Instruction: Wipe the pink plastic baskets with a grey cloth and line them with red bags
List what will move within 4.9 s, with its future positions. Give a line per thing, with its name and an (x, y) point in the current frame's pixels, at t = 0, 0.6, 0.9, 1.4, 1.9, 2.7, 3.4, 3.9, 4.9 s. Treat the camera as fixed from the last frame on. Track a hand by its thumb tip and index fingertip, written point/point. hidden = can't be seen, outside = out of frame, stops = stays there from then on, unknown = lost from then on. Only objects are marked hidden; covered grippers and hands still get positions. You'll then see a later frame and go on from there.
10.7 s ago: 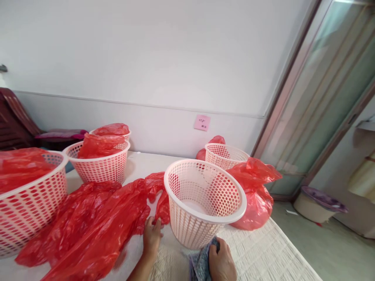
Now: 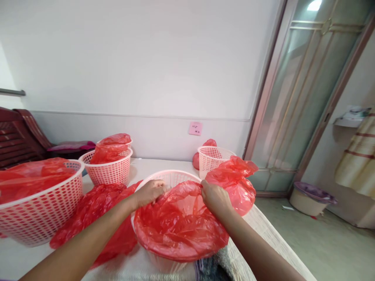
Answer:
red plastic bag: (180, 221) (181, 220) (181, 218) (180, 220) (182, 227) stops
left hand: (169, 186)/(167, 193) (165, 183)/(162, 186) (163, 179)/(164, 184) (160, 180)/(160, 187) (166, 189)/(162, 192) (163, 180)/(160, 186) (157, 173)/(152, 178) stops
right hand: (205, 188)/(204, 190) (209, 189)/(206, 189) (206, 188)/(205, 190) (198, 189)/(202, 187) (206, 191)/(204, 194) (208, 192)/(206, 194) (206, 187)/(205, 182) (196, 181)/(198, 181) (196, 176)/(197, 177)

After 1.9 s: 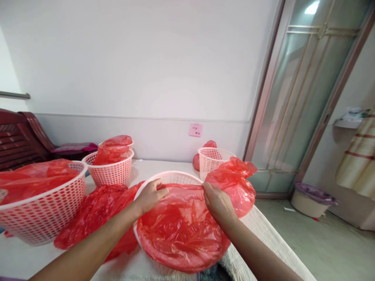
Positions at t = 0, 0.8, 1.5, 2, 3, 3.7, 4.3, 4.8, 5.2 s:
red plastic bag: (182, 226) (183, 225) (185, 225) (185, 227) (183, 225) (185, 227) (185, 221) (180, 214) (172, 204)
left hand: (167, 189)/(163, 192) (164, 181)/(161, 186) (158, 173)/(154, 179) stops
right hand: (206, 191)/(204, 194) (208, 193)/(205, 194) (206, 187)/(205, 182) (196, 182)/(198, 182) (196, 177)/(197, 178) (198, 177)/(204, 183) unknown

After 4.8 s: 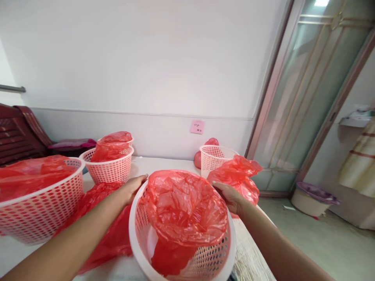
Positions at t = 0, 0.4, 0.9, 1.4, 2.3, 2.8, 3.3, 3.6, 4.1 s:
pink plastic basket: (182, 233) (174, 233) (172, 236) (173, 242) stops
red plastic bag: (183, 215) (174, 204) (172, 203) (170, 201) (176, 204) (170, 205) stops
left hand: (153, 176)/(151, 183) (136, 192)/(137, 191) (160, 224)/(166, 203) (162, 211)/(159, 223) (171, 246)/(169, 235) (148, 251)/(160, 239) (146, 224)/(154, 213) (158, 222)/(161, 221) (167, 228)/(170, 231)
right hand: (209, 185)/(210, 189) (213, 190)/(215, 195) (209, 191)/(210, 193) (203, 197)/(200, 175) (216, 206)/(210, 208) (221, 219)/(213, 217) (219, 207)/(213, 210) (213, 213)/(211, 204) (193, 211)/(188, 186)

